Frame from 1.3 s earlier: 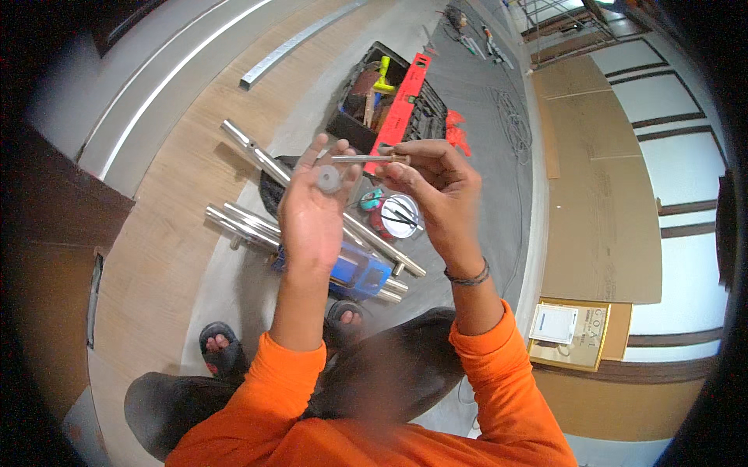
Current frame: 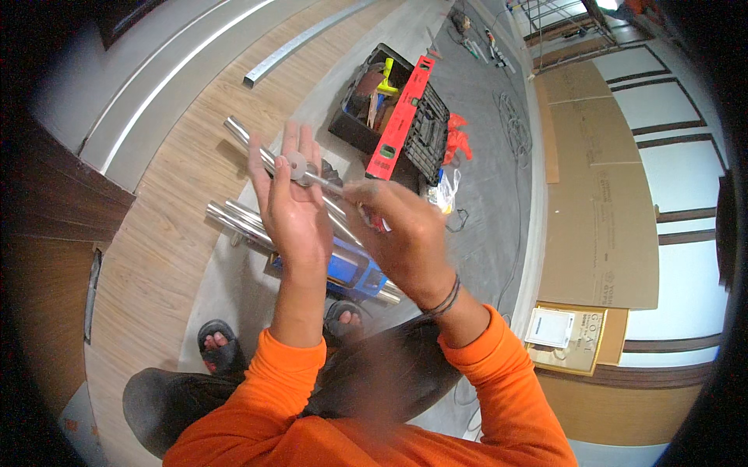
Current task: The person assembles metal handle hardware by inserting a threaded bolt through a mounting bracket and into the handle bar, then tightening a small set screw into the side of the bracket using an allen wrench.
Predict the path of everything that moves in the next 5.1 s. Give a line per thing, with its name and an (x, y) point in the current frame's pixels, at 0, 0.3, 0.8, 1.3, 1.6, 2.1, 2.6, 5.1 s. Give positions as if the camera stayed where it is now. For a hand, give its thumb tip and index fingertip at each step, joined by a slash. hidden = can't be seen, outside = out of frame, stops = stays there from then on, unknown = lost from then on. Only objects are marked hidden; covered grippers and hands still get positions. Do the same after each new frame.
threaded metal bolt with cap: (326, 184) (332, 191) (339, 193) (349, 191) (343, 198) (359, 164) (376, 164) (255, 160)
translucent plastic washer: (297, 167) (314, 160) (328, 169) (332, 170) (329, 179) (360, 169) hidden hidden
left hand: (280, 156)/(258, 133) (310, 154)/(302, 112) (314, 155)/(304, 108) (316, 153)/(320, 118) (314, 158)/(326, 122) (346, 168)/(333, 150) (382, 216)/(374, 166) (267, 160)/(263, 153)
right hand: (352, 210)/(353, 188) (339, 210)/(340, 159) (348, 215)/(341, 169) (356, 218)/(349, 174) (352, 221)/(344, 181) (362, 192)/(368, 156) (378, 182)/(383, 170) unknown

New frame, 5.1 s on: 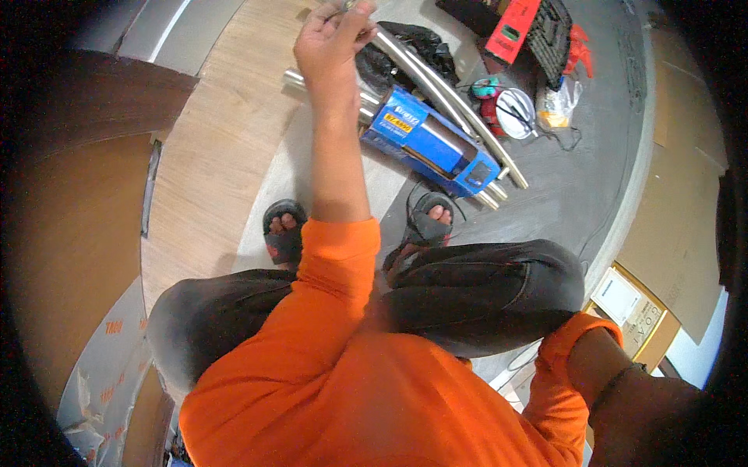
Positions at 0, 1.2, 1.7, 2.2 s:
threaded metal bolt with cap: (349, 7) (413, 74) (429, 57) hidden
left hand: (367, 6)/(361, 2) (422, 84)/(414, 69) (439, 65)/(430, 54) (450, 62)/(439, 53)

